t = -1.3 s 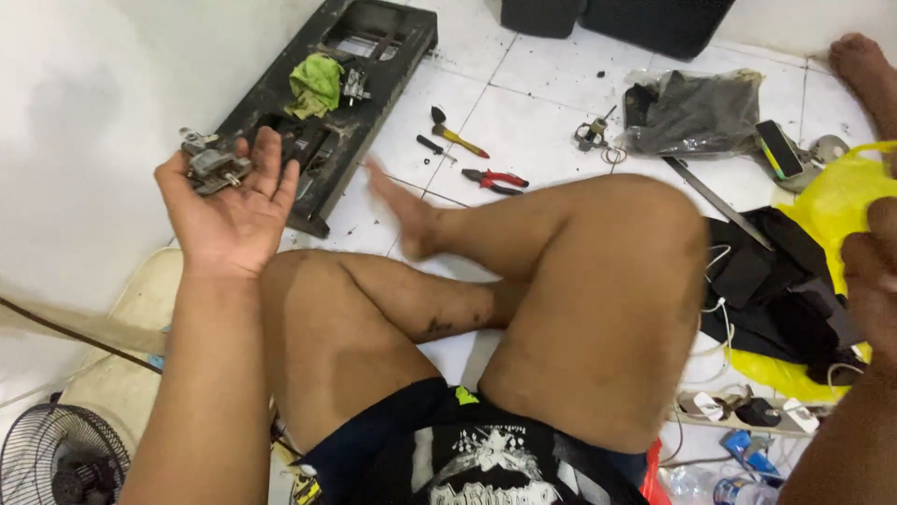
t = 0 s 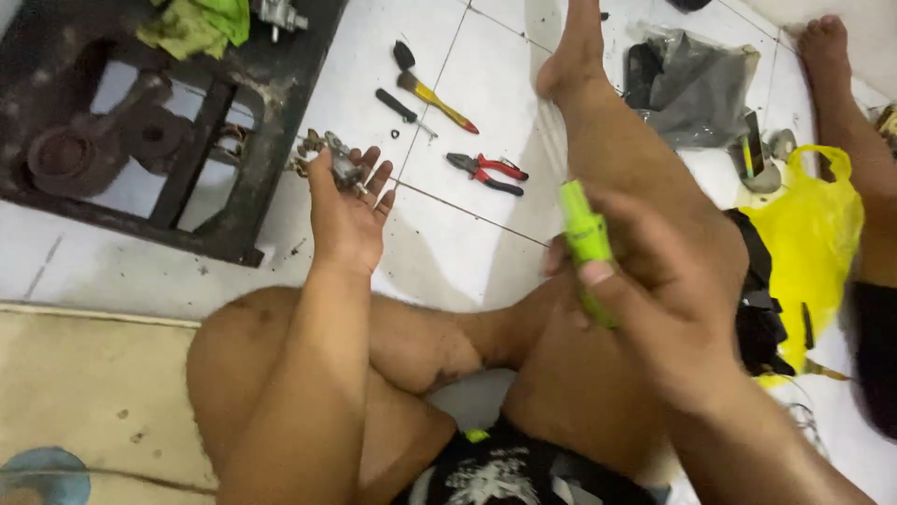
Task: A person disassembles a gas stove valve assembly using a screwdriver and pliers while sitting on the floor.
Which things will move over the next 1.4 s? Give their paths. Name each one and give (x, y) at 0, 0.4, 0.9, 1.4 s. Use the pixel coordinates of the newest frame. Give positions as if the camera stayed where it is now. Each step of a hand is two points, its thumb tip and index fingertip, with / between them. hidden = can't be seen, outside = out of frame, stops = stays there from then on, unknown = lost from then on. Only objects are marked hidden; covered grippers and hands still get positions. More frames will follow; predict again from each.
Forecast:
metal gas valve assembly: (331, 159) (320, 148) (326, 164) (319, 174)
green-handled screwdriver: (583, 231) (462, 243) (521, 250) (408, 250)
left hand: (323, 156)/(353, 158) (284, 140)/(342, 143) (299, 149)/(347, 157) (272, 167)/(345, 156)
right hand: (589, 278)/(576, 194) (482, 270)/(467, 214) (529, 272)/(518, 242) (438, 256)/(409, 242)

